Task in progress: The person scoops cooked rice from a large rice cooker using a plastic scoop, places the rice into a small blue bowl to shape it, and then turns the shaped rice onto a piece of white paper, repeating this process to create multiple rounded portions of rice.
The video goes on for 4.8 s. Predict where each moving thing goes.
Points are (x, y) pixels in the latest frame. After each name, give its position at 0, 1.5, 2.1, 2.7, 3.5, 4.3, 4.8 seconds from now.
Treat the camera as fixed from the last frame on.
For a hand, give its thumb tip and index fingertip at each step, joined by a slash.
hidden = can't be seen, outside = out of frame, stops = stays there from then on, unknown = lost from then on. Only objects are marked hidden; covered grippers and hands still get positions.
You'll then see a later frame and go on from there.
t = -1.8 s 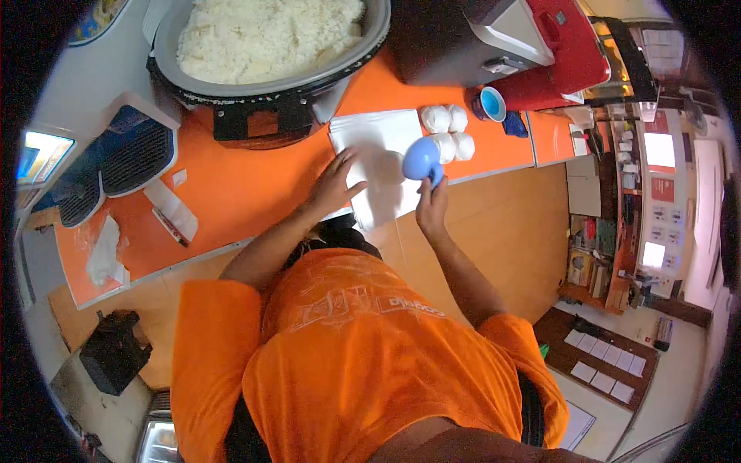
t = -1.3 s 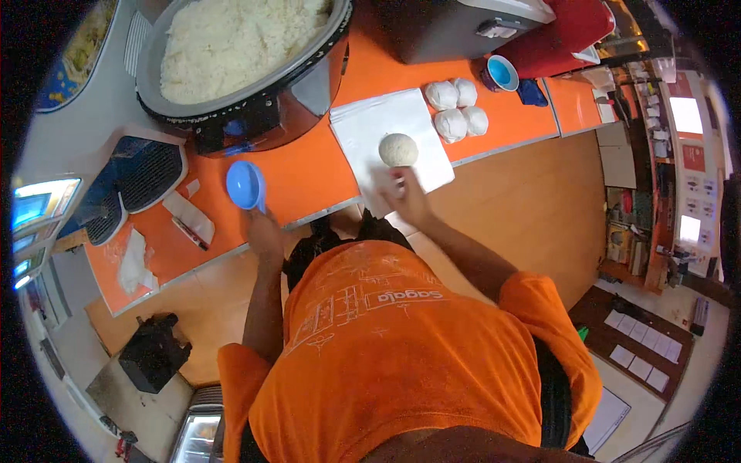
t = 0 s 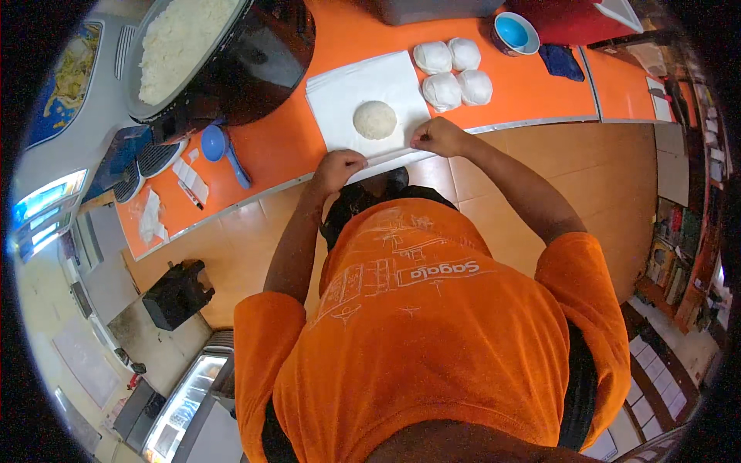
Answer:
left hand: (364, 161)/(364, 160) (358, 174)/(356, 169) (346, 150)/(343, 150) (341, 141)/(337, 147) (386, 144)/(388, 127) (385, 143)/(386, 130) (349, 97)/(357, 76)
right hand: (416, 144)/(418, 142) (422, 153)/(421, 148) (428, 116)/(427, 118) (427, 108)/(426, 115) (426, 103)/(427, 111) (389, 102)/(390, 91) (386, 92)/(388, 86)

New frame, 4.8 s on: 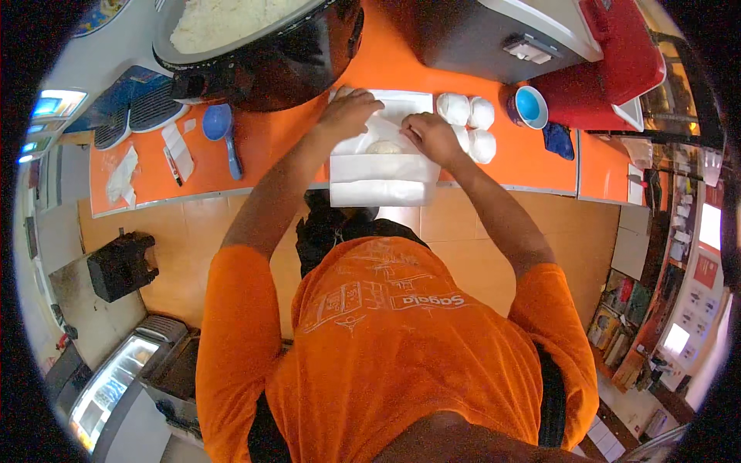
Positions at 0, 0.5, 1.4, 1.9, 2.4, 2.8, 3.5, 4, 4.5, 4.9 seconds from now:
left hand: (365, 119)/(380, 102) (349, 156)/(352, 152) (347, 169)/(359, 137) (370, 160)/(375, 152) (359, 168)/(360, 161) (358, 176)/(360, 166) (364, 151)/(365, 141) (367, 157)/(365, 149) (387, 175)/(389, 142) (393, 175)/(388, 135)
right hand: (404, 128)/(407, 123) (409, 164)/(405, 157) (405, 170)/(402, 159) (405, 174)/(404, 166) (406, 175)/(403, 165) (408, 181)/(406, 168) (408, 160)/(401, 138) (403, 166)/(404, 158) (401, 175)/(413, 153) (388, 157)/(386, 151)

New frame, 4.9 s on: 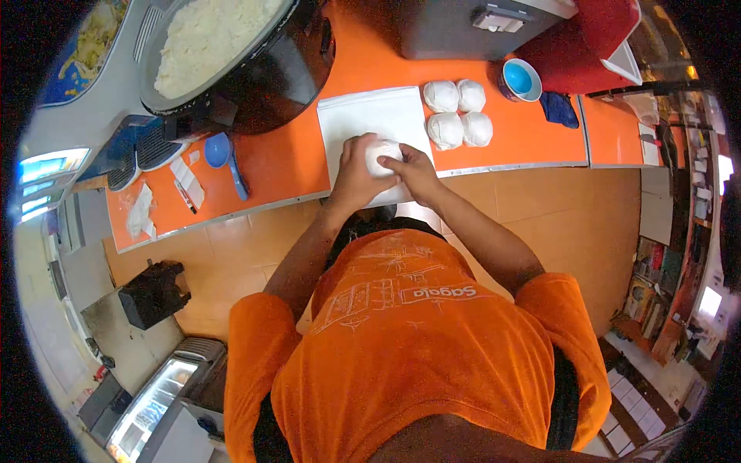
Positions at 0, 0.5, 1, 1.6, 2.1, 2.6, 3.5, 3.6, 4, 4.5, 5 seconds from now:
blue plastic scoop: (221, 155) (221, 155) (221, 155) (221, 155) (221, 155) (221, 155) (281, 167) (283, 104) outside (234, 49) (222, 67)
small blue bowl: (519, 80) (519, 80) (519, 80) (519, 80) (551, 106) (582, 147) (574, 142) stops
rice ball with white paper wrapper: (383, 157) (409, 170) (514, 146) (495, 124) (507, 130) stops
left hand: (391, 173)/(378, 135) (388, 148)/(379, 137) (385, 167)/(384, 158) (323, 168)/(321, 162) (302, 182)/(299, 177) (304, 187)/(301, 180) (289, 178)/(275, 156) (261, 159)/(239, 138) (227, 128)/(219, 119) (231, 134)/(225, 122) (226, 136)/(219, 123)
right hand: (381, 156)/(381, 151) (417, 164)/(402, 156) (517, 144)/(516, 138) (503, 121)/(513, 127) (548, 118)/(543, 123) (580, 152)/(576, 150) (264, 184)/(264, 171) (267, 120)/(264, 107) outside (249, 30)/(254, 19) (227, 49)/(242, 37)

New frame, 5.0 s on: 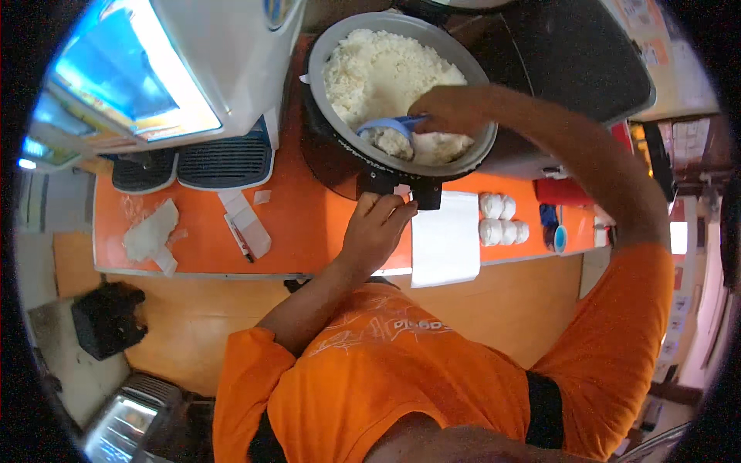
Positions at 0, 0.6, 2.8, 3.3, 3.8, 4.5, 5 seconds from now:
blue plastic scoop: (389, 134) (386, 129) (447, 241) (447, 240) (486, 225) (297, 211) (327, 214)
rice ball with white paper wrapper: hidden hidden hidden hidden (454, 244) (439, 235) (440, 236)
left hand: (406, 216)/(413, 204) (406, 213)/(411, 205) (420, 264)/(425, 216) (420, 263)/(425, 213) (423, 254)/(409, 230) (310, 239)/(292, 231) (328, 247)/(308, 239)
right hand: (415, 125)/(417, 116) (412, 122)/(416, 114) (446, 254)/(453, 234) (446, 247)/(454, 233) (485, 236)/(474, 235) (449, 278)/(448, 264) (457, 266)/(456, 263)

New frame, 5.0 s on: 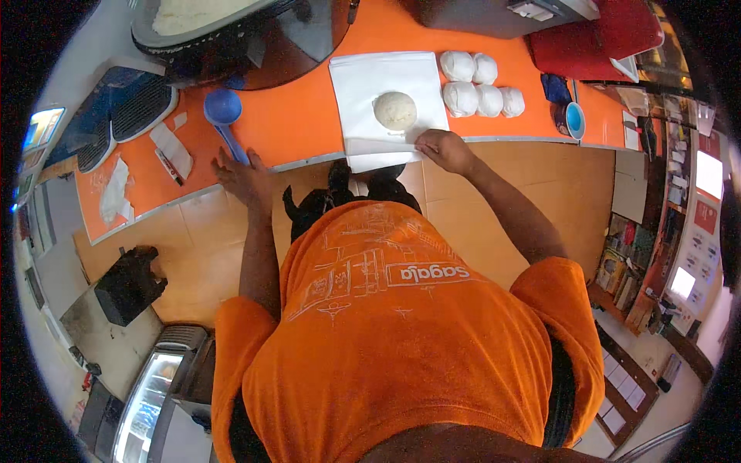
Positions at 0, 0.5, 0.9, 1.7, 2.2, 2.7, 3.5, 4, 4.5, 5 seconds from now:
rice ball with white paper wrapper: (395, 111) (390, 113) (387, 119) (388, 120) (388, 120) (391, 120) (386, 114) (394, 126) stops
left hand: (247, 149)/(220, 146) (377, 157)/(374, 150) (359, 166)/(355, 161) (344, 126)/(339, 137) (342, 124)/(341, 128) (392, 143)/(400, 128) (395, 139)/(401, 129) (375, 136)/(377, 128) (367, 147)/(373, 134) (368, 128)/(369, 123)
right hand: (420, 145)/(421, 142) (424, 148)/(424, 142) (434, 155)/(434, 150) (443, 112)/(441, 118) (440, 105)/(441, 113) (442, 106)/(442, 112) (399, 88)/(403, 84) (413, 131)/(412, 124) (422, 142)/(419, 132) (418, 124)/(419, 112)

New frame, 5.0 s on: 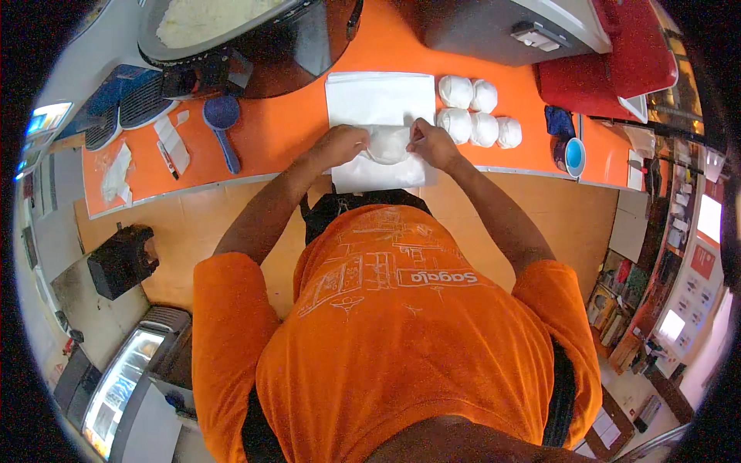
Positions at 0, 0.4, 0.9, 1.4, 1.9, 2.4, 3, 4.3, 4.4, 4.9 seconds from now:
rice ball with white paper wrapper: (388, 145) (387, 144) (387, 146) (394, 148) (382, 139) (418, 138) (527, 99) (508, 104) stops
left hand: (361, 145)/(363, 140) (363, 136)/(364, 125) (370, 149)/(366, 133) (385, 162)/(386, 128) (384, 154)/(373, 116) (396, 115)/(410, 116) (451, 127)/(449, 119) (451, 142)/(445, 114) (429, 137)/(420, 113) (234, 144)/(226, 145)
right hand: (411, 146)/(414, 134) (407, 146)/(403, 128) (404, 158)/(405, 142) (393, 164)/(411, 138) (388, 136)/(385, 129) (427, 141)/(413, 125) (525, 95)/(515, 77) (510, 116)/(516, 109) (518, 118)/(522, 113) (281, 156)/(279, 145)

